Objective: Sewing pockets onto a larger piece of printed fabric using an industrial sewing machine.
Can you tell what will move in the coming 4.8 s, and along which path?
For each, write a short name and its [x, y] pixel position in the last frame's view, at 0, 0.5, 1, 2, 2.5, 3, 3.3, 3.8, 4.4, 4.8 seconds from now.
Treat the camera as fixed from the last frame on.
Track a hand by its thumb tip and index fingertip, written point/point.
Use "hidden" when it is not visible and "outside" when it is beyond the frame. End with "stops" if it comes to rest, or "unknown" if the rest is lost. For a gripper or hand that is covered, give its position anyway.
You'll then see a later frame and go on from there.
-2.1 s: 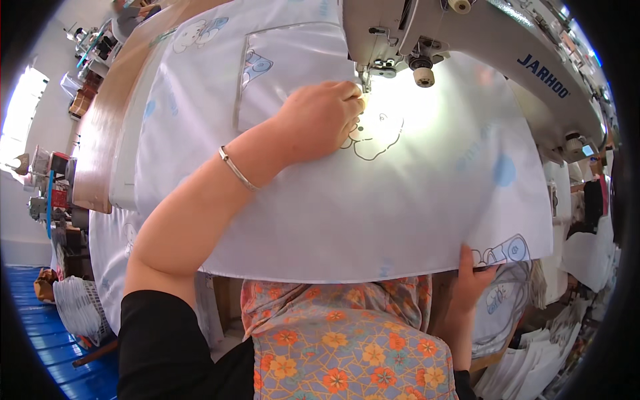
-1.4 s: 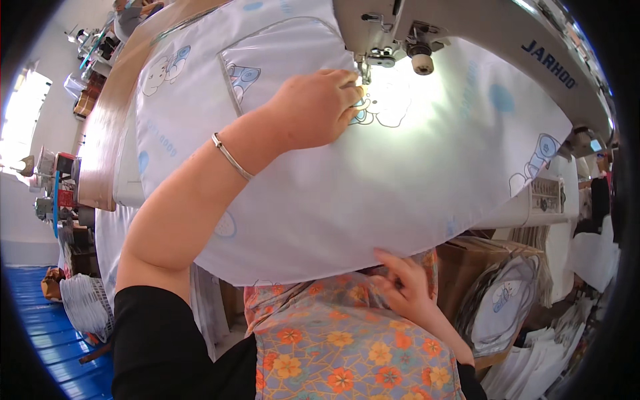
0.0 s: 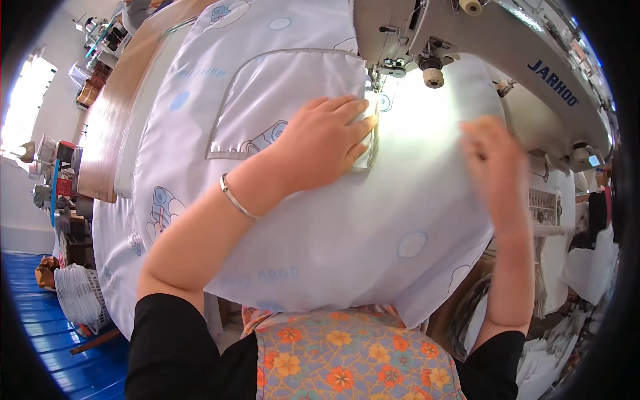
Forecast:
white printed fabric panel: [315, 170] [319, 173] [318, 153] [288, 126] [269, 125] [262, 104] [262, 65] outside hidden hidden
gray-trimmed fabric pocket: [290, 105] [298, 110] [301, 86] [296, 54] [287, 54] [286, 47] [291, 10] hidden hidden hidden
white printed fabric panel: [114, 250] [114, 250] [114, 250] [114, 250] [114, 250] [114, 250] [114, 250] [114, 250] [126, 275] [116, 279]
metal thread snips: [480, 152] [388, 186] [398, 151] [420, 142] [251, 90] [365, 152] [464, 231] [476, 227] [488, 207] [485, 208]
left hand: [359, 145]/[368, 122] [211, 161]/[222, 145] [218, 134]/[228, 124] [219, 95]/[223, 85] [225, 94]/[224, 96] [283, 205]/[294, 189] [325, 171]/[329, 162] [331, 151]/[335, 142] [173, 242]/[161, 234] [110, 259]/[115, 258]
right hand: [468, 148]/[464, 131] [395, 178]/[382, 168] [402, 148]/[384, 135] [427, 138]/[399, 112] [252, 102]/[258, 88] [352, 162]/[351, 134] [452, 227]/[452, 216] [469, 215]/[466, 207] [482, 198]/[480, 186] [478, 196]/[475, 181]

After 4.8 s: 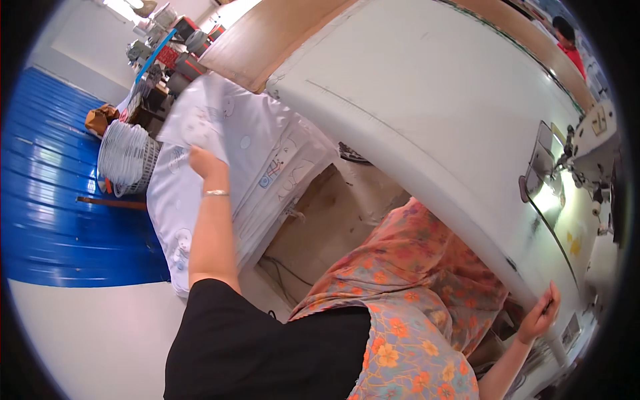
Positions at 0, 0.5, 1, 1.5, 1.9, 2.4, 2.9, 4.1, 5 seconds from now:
white printed fabric panel: [195, 165] [413, 166] [513, 200] [526, 214] [505, 209] [504, 217] [492, 220] [503, 247] [481, 213]
gray-trimmed fabric pocket: hidden hidden [507, 398] [507, 398] [507, 398] [507, 398] [507, 398] [478, 396] [468, 206]
metal thread snips: [547, 307] [479, 294] [456, 271] [539, 289] [534, 345] hidden hidden hidden [491, 290]
left hand: [200, 142]/[204, 145] [532, 122]/[531, 125] [524, 164]/[533, 158] [515, 162]/[525, 151] [338, 59]/[322, 46] [330, 53]/[323, 41] [335, 47]/[330, 37] [467, 259]/[501, 250] [509, 184]/[526, 148]
right hand: [548, 296]/[553, 284] [488, 281]/[494, 256] [471, 274]/[473, 251] [537, 280]/[541, 271] [534, 330]/[539, 325] [541, 319]/[548, 314] [541, 321]/[548, 313] [468, 387]/[467, 388] [497, 287]/[499, 266]

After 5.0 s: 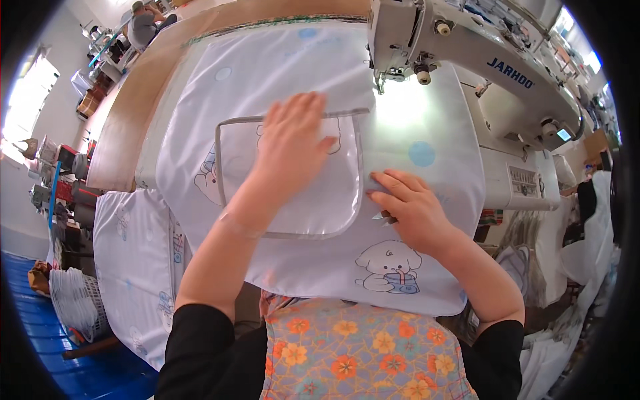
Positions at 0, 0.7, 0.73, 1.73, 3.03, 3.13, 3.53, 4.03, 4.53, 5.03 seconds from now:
white printed fabric panel: [320, 170] [322, 168] [322, 168] [322, 168] [329, 154] [332, 152] [333, 153] [327, 162] [321, 164] [336, 156]
gray-trimmed fabric pocket: [290, 175] [315, 206] [317, 206] [323, 216] [310, 134] [313, 132] [318, 135] [315, 128] [317, 120] [317, 120]
metal thread snips: [386, 217] [396, 166] [396, 168] [402, 169] [399, 126] [400, 135] [383, 165] [386, 156] [393, 171] [388, 173]
left hand: [326, 132]/[318, 95] [363, 152]/[365, 147] [363, 154]/[364, 150] [362, 168]/[364, 165] [376, 120]/[375, 104] [376, 121]/[375, 105] [327, 126]/[329, 108] [169, 205]/[161, 197] [255, 166]/[271, 150] [350, 138]/[368, 124]
right hand: [392, 210]/[375, 194] [385, 155]/[379, 146] [385, 158]/[379, 150] [382, 166]/[381, 165] [403, 128]/[393, 114] [403, 139]/[394, 124] [393, 165]/[385, 149] [396, 154]/[385, 144] [393, 164]/[382, 154] [391, 168]/[379, 156]

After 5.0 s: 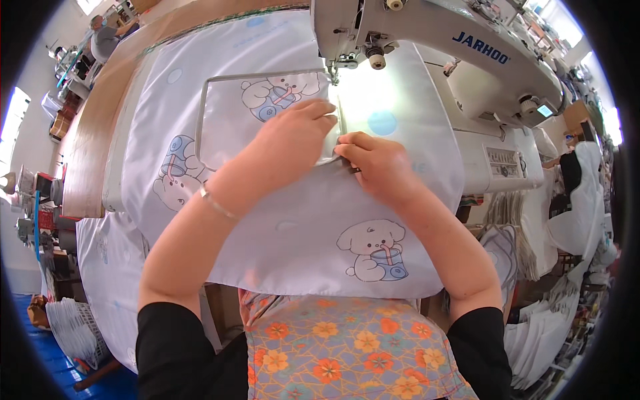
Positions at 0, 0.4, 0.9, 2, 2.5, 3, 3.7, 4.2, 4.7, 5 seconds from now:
white printed fabric panel: [295, 155] [294, 153] [294, 157] [305, 147] [306, 152] [301, 150] [304, 155] [303, 146] [303, 144] [305, 152]
gray-trimmed fabric pocket: [270, 120] [272, 119] [270, 120] [270, 84] [260, 86] [259, 100] [266, 113] [272, 113] [277, 104] [277, 105]
metal thread snips: [353, 168] [407, 186] [458, 238] hidden hidden hidden [471, 246] [485, 220] [476, 241] [470, 242]
left hand: [307, 136]/[325, 118] [328, 154]/[345, 129] [329, 153]/[345, 134] [323, 100]/[330, 96] [323, 102]/[331, 95] [325, 104]/[328, 95] [329, 107]/[331, 91] [330, 112]/[330, 98] [334, 119]/[336, 103] [335, 132]/[341, 114]
right hand: [356, 162]/[341, 151] [405, 182]/[395, 165] [439, 241]/[440, 233] [422, 261]/[427, 243] [460, 196]/[469, 184] [474, 150]/[483, 136] [449, 250]/[451, 240] [475, 217]/[476, 201] [464, 228]/[466, 222] [424, 247]/[424, 241]

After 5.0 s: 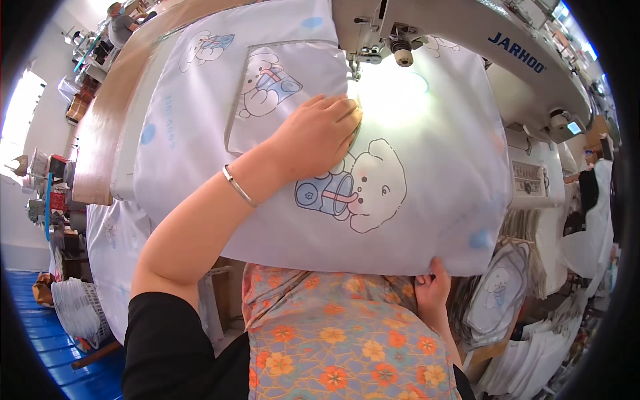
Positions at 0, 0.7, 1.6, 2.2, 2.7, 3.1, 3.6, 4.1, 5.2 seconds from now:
white printed fabric panel: [320, 150] [323, 140] [327, 128] [315, 142] [309, 160] [311, 155] [304, 155] [298, 162] [299, 150]
gray-trimmed fabric pocket: [290, 100] [290, 80] [291, 75] [281, 73] [275, 98] [277, 102] [281, 100] [287, 104] [287, 97]
metal thread snips: [484, 258] [468, 261] [504, 209] [484, 226] [463, 242] [494, 198] [377, 167] [368, 159] [370, 159]
left hand: [352, 132]/[359, 113] [344, 116]/[353, 105] [343, 112]/[351, 98] [341, 95]/[345, 88] [345, 102]/[348, 96] [348, 110]/[350, 94] [322, 158]/[327, 129] [210, 159]/[219, 146] unknown
right hand: [436, 259]/[437, 252] [455, 240]/[459, 231] [492, 197]/[504, 185] [409, 241]/[411, 220] [438, 237]/[433, 229] [474, 195]/[469, 187] [390, 159]/[369, 139] [376, 151]/[361, 141] [378, 154]/[367, 141]

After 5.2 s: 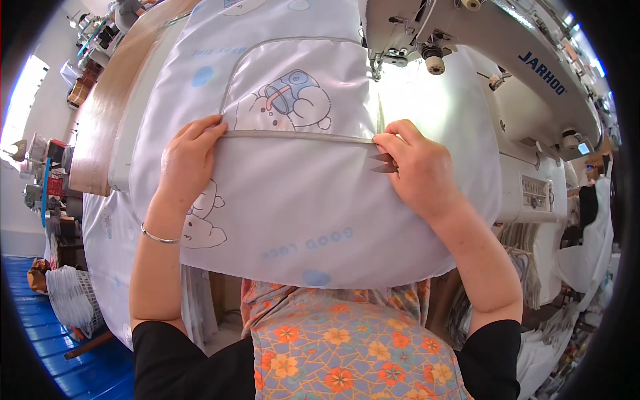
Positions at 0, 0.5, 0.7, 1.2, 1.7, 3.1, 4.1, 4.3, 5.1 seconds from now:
white printed fabric panel: [315, 150] [310, 132] [311, 127] [306, 110] [283, 118] outside hidden hidden hidden
gray-trimmed fabric pocket: [300, 92] [302, 69] [303, 60] [306, 45] [302, 46] outside hidden hidden hidden
white printed fabric panel: [107, 250] [107, 250] [107, 250] [107, 250] [107, 250] [107, 250] [119, 286] [101, 271] [227, 178]
metal thread snips: [385, 163] [387, 131] [382, 118] [404, 103] [285, 87] [424, 165] [451, 143] [455, 145] [384, 205]
right hand: [393, 159]/[383, 145] [393, 133]/[380, 113] [393, 120]/[381, 101] [413, 108]/[398, 92] [280, 98]/[283, 82] [430, 168]/[419, 150] [446, 141]/[441, 129] [451, 143]/[444, 132] [386, 199]/[377, 178]

